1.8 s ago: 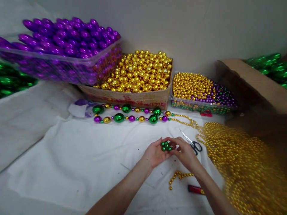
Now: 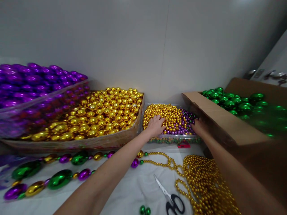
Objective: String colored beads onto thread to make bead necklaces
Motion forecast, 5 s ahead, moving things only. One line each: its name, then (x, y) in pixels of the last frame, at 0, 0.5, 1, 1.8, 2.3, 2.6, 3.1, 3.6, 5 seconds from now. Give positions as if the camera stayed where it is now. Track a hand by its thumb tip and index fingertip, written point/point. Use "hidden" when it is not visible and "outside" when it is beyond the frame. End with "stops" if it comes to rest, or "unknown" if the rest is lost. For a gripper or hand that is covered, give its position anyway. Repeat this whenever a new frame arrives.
bunch of small gold beads: hidden hidden hidden (156, 123) (156, 128) (153, 132) (153, 138) (148, 153) (139, 178)
bunch of small purple beads: hidden hidden hidden (190, 122) hidden hidden hidden (192, 140) hidden
left hand: (166, 127)/(165, 123) (165, 124)/(164, 124) (165, 113)/(163, 115) (153, 120)/(157, 116) (152, 123)/(159, 119) (151, 126)/(158, 123) (150, 131)/(158, 127) (146, 144)/(154, 140) (138, 165)/(147, 161)

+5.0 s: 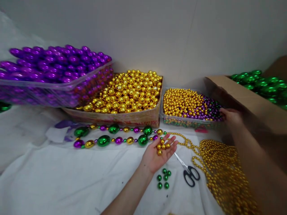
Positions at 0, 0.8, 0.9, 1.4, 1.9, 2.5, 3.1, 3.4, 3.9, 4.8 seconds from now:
bunch of small gold beads: (162, 146) (148, 192) (147, 196) (144, 210) (147, 210) (141, 204) (151, 199) (153, 197) (159, 200) (158, 195)
bunch of small purple beads: hidden (205, 189) (206, 195) (204, 209) (200, 208) (207, 206) (191, 197) (191, 193) (193, 195) (190, 191)
left hand: (161, 137)/(169, 135) (149, 177)/(159, 171) (147, 182)/(159, 175) (145, 194)/(157, 185) (148, 194)/(160, 185) (143, 189)/(154, 180) (151, 185)/(161, 179) (153, 182)/(164, 178) (158, 183)/(170, 181) (157, 180)/(168, 178)
right hand: (221, 108)/(219, 110) (219, 184)/(205, 168) (220, 190)/(205, 173) (219, 203)/(203, 187) (214, 200)/(201, 187) (216, 197)/(204, 186) (202, 188)/(191, 179) (201, 184)/(190, 175) (201, 185)/(190, 176) (200, 182)/(190, 173)

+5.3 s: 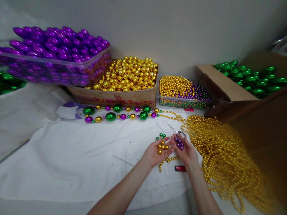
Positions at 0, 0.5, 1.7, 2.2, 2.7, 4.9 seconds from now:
left hand: (163, 139)/(169, 138) (162, 138)/(165, 137) (172, 144)/(174, 143) (172, 147)/(171, 145) (125, 120)/(130, 122) unknown
right hand: (183, 138)/(179, 135) (182, 138)/(181, 135) (172, 145)/(169, 140) unknown

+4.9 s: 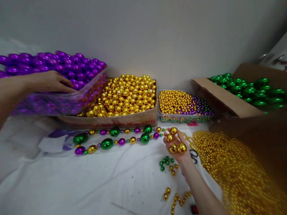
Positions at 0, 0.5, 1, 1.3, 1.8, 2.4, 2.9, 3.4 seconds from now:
bunch of large gold beads: (175, 142) (170, 144) outside outside (158, 206) (183, 176) (158, 146) (165, 152)
bunch of large purple beads: hidden hidden (17, 147) (68, 213) (105, 202) (131, 192) (142, 173) (144, 176)
right hand: (178, 131)/(171, 128) (175, 140)/(170, 134) outside outside (169, 176)/(152, 178) (182, 161)/(174, 154) (156, 155)/(153, 144) (163, 162)/(159, 148)

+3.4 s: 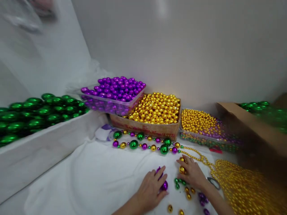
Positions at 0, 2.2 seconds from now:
left hand: (165, 195)/(167, 176) (141, 132)/(142, 129)
right hand: (180, 176)/(177, 161) (226, 189)/(222, 182)

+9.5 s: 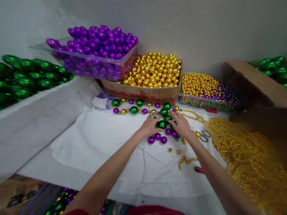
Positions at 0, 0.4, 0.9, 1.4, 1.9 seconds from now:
pair of large green beads: (160, 124) (150, 124) stops
strand of small gold beads: (185, 159) (183, 160) (188, 158) (209, 166) (211, 168)
left hand: (163, 131)/(162, 117) (142, 136)/(142, 132) (143, 172)/(144, 170) (178, 166)/(180, 170) (183, 148)/(185, 149)
right hand: (170, 120)/(170, 111) (186, 160)/(183, 162) (170, 163)/(169, 166) outside/(274, 202) outside

